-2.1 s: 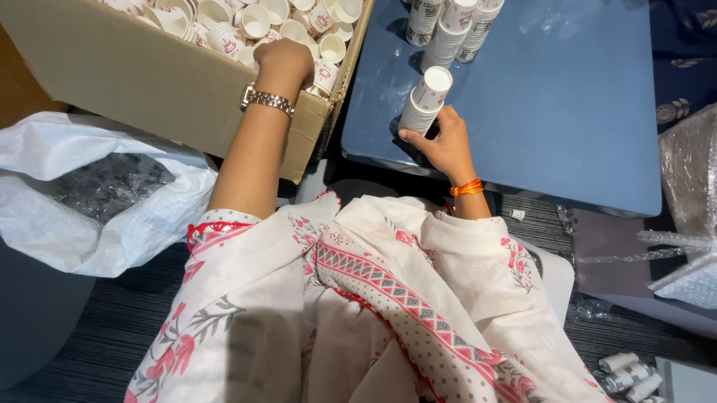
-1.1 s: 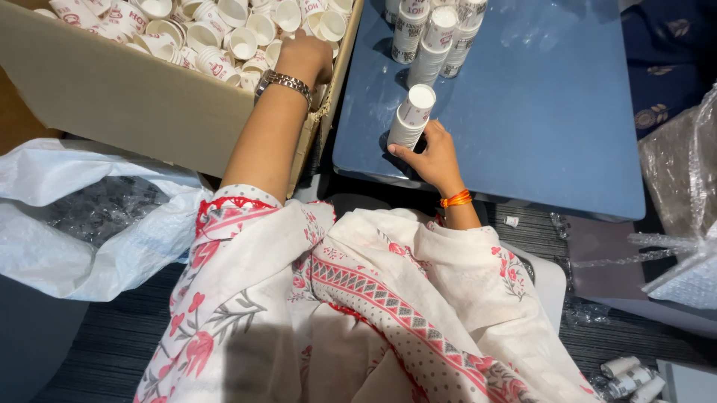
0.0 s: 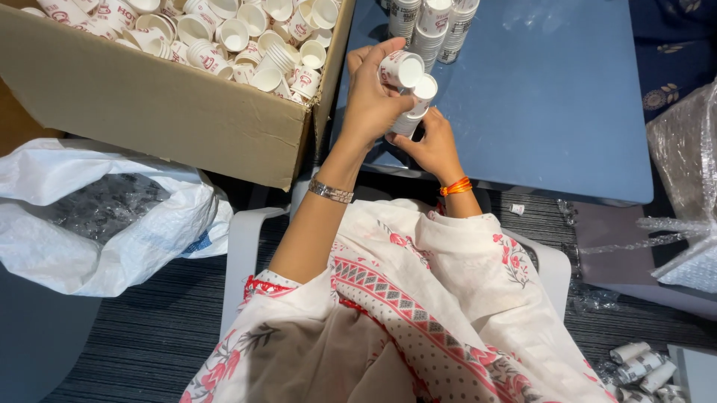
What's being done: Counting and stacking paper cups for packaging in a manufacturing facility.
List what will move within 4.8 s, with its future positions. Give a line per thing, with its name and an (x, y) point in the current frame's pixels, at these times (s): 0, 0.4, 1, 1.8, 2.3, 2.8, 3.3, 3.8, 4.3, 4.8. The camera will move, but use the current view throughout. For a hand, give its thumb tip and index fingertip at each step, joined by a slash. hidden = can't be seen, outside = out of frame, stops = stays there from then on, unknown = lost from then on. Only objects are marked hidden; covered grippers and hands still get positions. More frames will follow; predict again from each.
small bunch of nested paper cups: (400, 69) (386, 53) (411, 93) hidden hidden hidden hidden hidden hidden hidden
clear plastic sleeve: hidden hidden hidden hidden hidden (155, 170) (418, 164) (456, 170) (440, 52) (418, 89)
left hand: (417, 96)/(403, 39) (412, 67)/(392, 44) (424, 111)/(402, 80) (202, 163)/(191, 147) (132, 222)/(108, 213) (143, 171)/(139, 169) (418, 124)/(424, 117) (427, 132)/(430, 121) (392, 59)/(399, 85) (391, 110)/(395, 122)
right hand: (389, 138)/(400, 117) (386, 138)/(402, 116) (395, 134)/(405, 114) (398, 144)/(413, 124) (488, 113)/(486, 93) (491, 110)/(499, 101) (457, 170)/(443, 142) (485, 111)/(480, 109) (447, 78)/(449, 77) (434, 111)/(434, 116)

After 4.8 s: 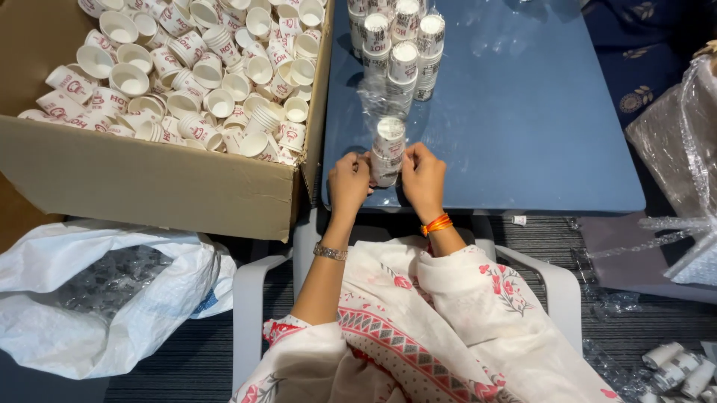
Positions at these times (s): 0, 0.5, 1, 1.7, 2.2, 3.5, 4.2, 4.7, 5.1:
tall stack of white paper cups: (388, 152) (407, 155) (458, 171) (431, 202) (478, 192) (473, 141) (445, 90) (453, 94) (453, 94)
clear plastic sleeve: (385, 129) (423, 131) (517, 147) (563, 165) (622, 167) (537, 127) (454, 87) stops
left hand: (364, 151)/(370, 162) (368, 152)/(379, 158) (378, 152)/(382, 171) (407, 159)/(405, 171) (409, 178)/(410, 167) (379, 142)/(374, 138) (415, 153)/(392, 121) (405, 171)/(400, 138) (309, 99)/(304, 89)
right hand: (404, 147)/(405, 152) (409, 168)/(407, 160) (405, 164)/(405, 158) (423, 157)/(420, 159) (424, 160)/(427, 156) (398, 170)/(403, 140) (409, 113)/(429, 100) (411, 145)/(410, 128) (403, 149)/(398, 136)

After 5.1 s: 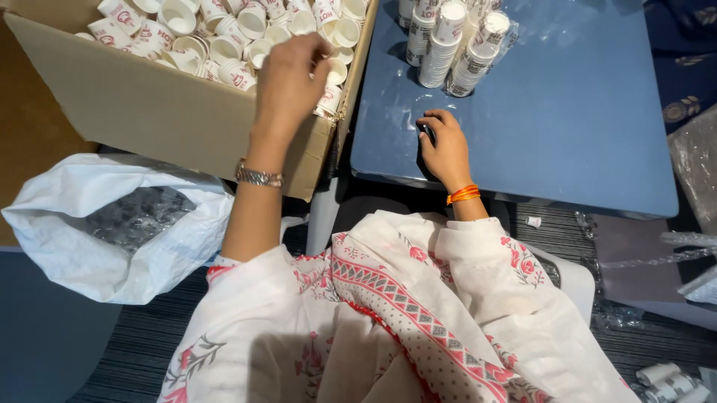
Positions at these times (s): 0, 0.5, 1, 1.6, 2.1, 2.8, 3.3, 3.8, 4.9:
stack of white printed paper cups: hidden hidden (436, 117) (432, 128) (430, 131) (422, 132) (418, 133) (424, 134) (425, 130)
left hand: (332, 70)/(328, 60) (305, 71)/(308, 65) (422, 114)/(417, 100) (330, 44)/(319, 42) (270, 92)/(269, 85) (437, 136)/(420, 102) (440, 125)/(418, 104) (394, 99)/(385, 71) (421, 79)/(422, 74)
right hand: (422, 135)/(419, 122) (419, 139)/(416, 125) (425, 126)/(446, 91) (416, 139)/(438, 99) (414, 141)/(432, 106) (417, 144)/(428, 108) (418, 142)/(424, 119) (413, 145)/(428, 114) (421, 131)/(474, 78)

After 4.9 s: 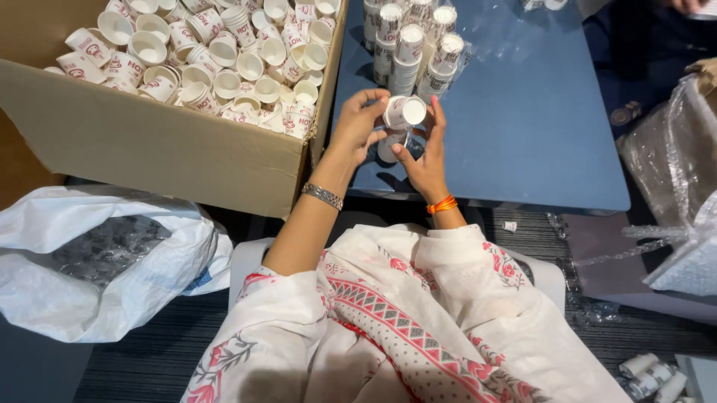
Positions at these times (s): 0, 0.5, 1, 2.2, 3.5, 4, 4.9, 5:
stack of white printed paper cups: (391, 147) (402, 144) (397, 142) (396, 142) (389, 141) (390, 141) (394, 135) (396, 132)
small bunch of nested paper cups: (404, 112) (406, 127) (403, 129) (401, 129) hidden hidden hidden hidden
small bunch of nested paper cups: hidden hidden hidden (382, 108) (394, 127) hidden hidden hidden
small bunch of nested paper cups: hidden hidden hidden hidden hidden (388, 87) (398, 122) (400, 122)
left hand: (385, 101)/(387, 97) (388, 123)/(392, 120) (262, 80)/(263, 73) (401, 126)/(373, 83) (227, 99)/(222, 94) (405, 101)/(383, 73) (220, 67)/(208, 58) (223, 78)/(213, 71)
right hand: (388, 148)/(432, 98) (392, 135)/(408, 115) (385, 138)/(397, 123) (381, 142)/(395, 127) (375, 150)/(390, 130) (377, 148)/(390, 124) stops

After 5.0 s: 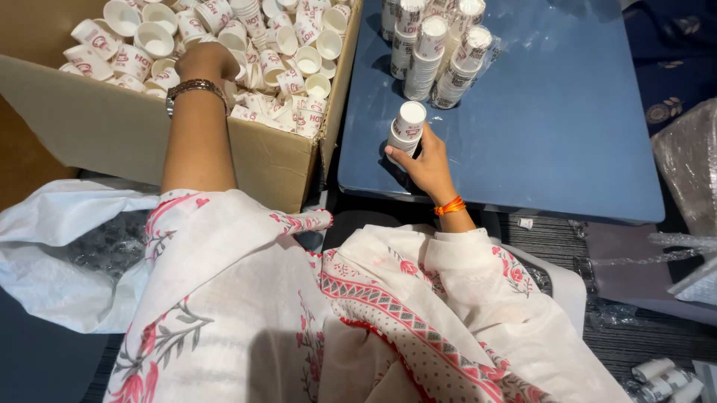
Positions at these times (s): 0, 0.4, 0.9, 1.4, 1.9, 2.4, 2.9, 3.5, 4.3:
stack of white printed paper cups: (404, 132) (401, 129) (400, 134) (403, 131) (404, 142) (400, 151) (397, 148) (393, 122) (397, 132)
small bunch of nested paper cups: hidden (294, 31) (389, 85) (406, 117) (409, 128) (405, 139) (403, 134) hidden hidden
small bunch of nested paper cups: hidden hidden hidden hidden hidden hidden (386, 47) (395, 110) hidden
left hand: (227, 68)/(217, 60) (298, 38)/(282, 11) (402, 105)/(387, 72) (424, 123)/(399, 103) (300, 18)/(289, 1) (274, 24)/(268, 14) (381, 75)/(375, 25) (415, 121)/(390, 97) (410, 137)/(394, 104)
right hand: (387, 147)/(402, 123) (383, 146)/(399, 119) (382, 149)/(396, 120) (392, 144)/(394, 129) (384, 160)/(397, 140) (383, 164)/(396, 144) (378, 165)/(393, 143) (379, 146)/(383, 129) (393, 130)/(405, 95)

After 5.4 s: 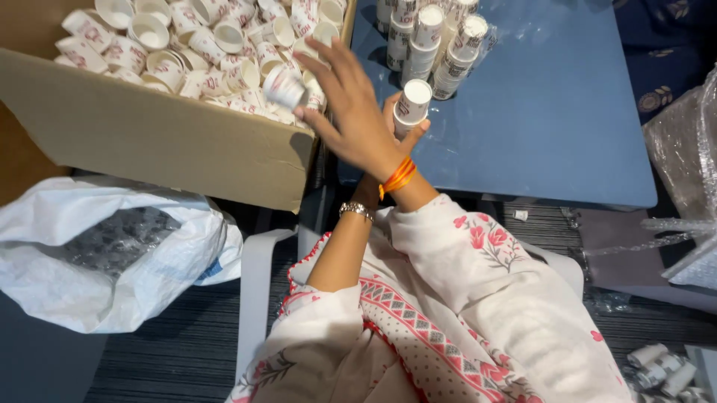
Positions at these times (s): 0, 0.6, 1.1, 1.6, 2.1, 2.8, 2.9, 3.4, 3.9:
left hand: (429, 125)/(407, 94) (413, 124)/(399, 94) (411, 138)/(396, 98) (393, 167)/(385, 124) (189, 198)/(183, 193) (181, 230)/(178, 232) (175, 225)/(177, 227) (160, 202)/(145, 195) (144, 248)/(142, 235)
right hand: (315, 101)/(321, 54) (400, 110)/(398, 82) (390, 120)/(423, 73) (401, 139)/(449, 107) (260, 245)/(245, 235) (221, 280)/(214, 272) (223, 277)/(214, 270) (221, 276)/(192, 273) (224, 245)/(209, 230)

